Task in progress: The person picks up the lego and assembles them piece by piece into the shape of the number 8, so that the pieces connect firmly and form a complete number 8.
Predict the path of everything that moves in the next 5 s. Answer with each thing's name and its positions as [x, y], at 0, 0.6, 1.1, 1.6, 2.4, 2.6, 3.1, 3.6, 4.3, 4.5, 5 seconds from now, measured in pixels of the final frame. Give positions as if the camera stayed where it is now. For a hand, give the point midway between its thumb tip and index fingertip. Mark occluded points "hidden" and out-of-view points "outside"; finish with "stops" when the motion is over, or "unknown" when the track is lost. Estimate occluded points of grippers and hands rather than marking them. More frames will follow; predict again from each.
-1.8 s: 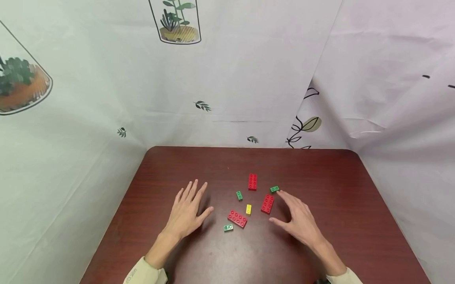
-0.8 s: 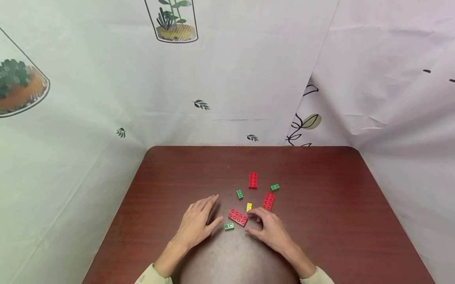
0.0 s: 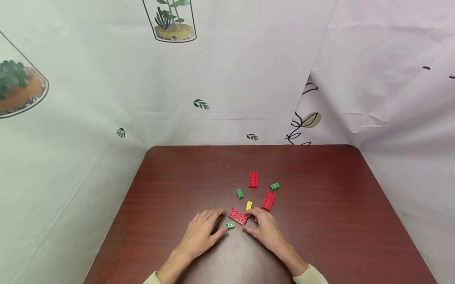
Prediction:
large red lego brick: [238, 216] [239, 217] [243, 218] [249, 219] [252, 216] stops
small green lego brick: [230, 225] [229, 225] [230, 227] [231, 229] [232, 228] [232, 229] [232, 228] [232, 228] [234, 222] [237, 219] [241, 214]
left hand: [222, 222] [224, 229] [225, 231] [227, 233] [229, 231] [229, 231] [230, 232] [230, 232] [232, 226] [234, 223] [238, 218]
right hand: [240, 224] [241, 224] [247, 225] [253, 224] [257, 219] stops

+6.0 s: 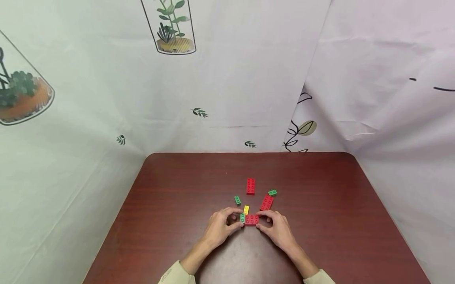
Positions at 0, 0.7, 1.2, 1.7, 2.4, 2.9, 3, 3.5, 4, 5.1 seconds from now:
right hand: [254, 224] [254, 224] [254, 224] [254, 224] [254, 225] [254, 225] [254, 225] [254, 225] [254, 225] [249, 215]

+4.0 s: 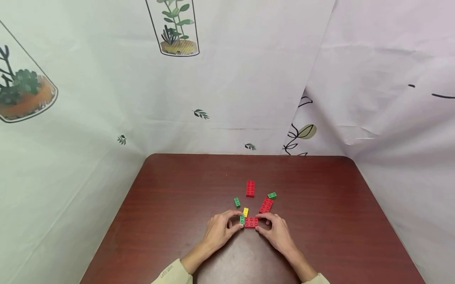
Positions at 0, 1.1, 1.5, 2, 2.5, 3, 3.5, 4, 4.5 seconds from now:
right hand: [253, 227] [249, 217] stops

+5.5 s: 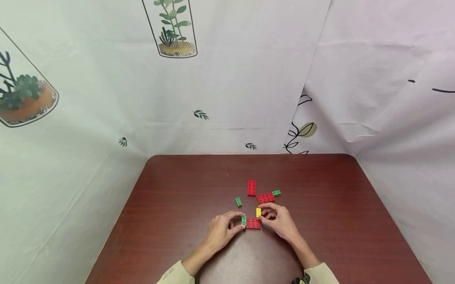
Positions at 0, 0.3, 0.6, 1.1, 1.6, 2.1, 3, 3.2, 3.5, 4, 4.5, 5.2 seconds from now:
left hand: [243, 224] [242, 224] [242, 224] [242, 224] [242, 224] [242, 224] [242, 224] [242, 224] [242, 224] [239, 220] [234, 206] [239, 189]
right hand: [257, 217] [256, 220] [256, 222] stops

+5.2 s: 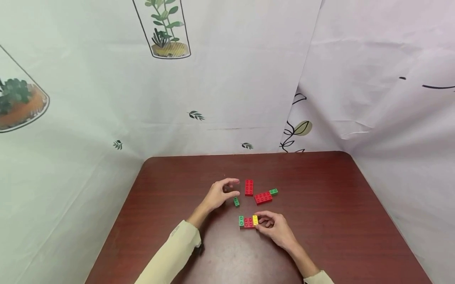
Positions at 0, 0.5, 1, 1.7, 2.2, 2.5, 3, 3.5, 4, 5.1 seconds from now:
large red lego brick: [249, 188] [249, 188] [249, 187] [248, 188] [247, 189] [247, 189] [248, 191] [250, 192] [249, 190] [240, 191]
left hand: [236, 189] [242, 187] [244, 187] [245, 189] [245, 190] [244, 187] [244, 188] [244, 191] [242, 190] [232, 192]

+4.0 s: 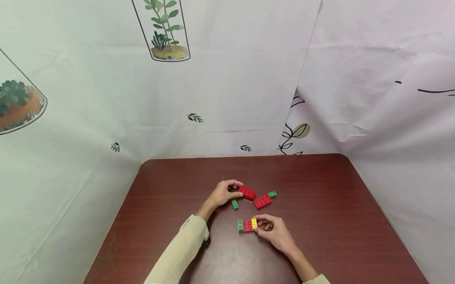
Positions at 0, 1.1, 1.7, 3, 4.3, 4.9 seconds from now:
large red lego brick: [247, 192] [239, 193] [244, 204] [247, 221] stops
left hand: [240, 192] [231, 194] [236, 207] [239, 225] stops

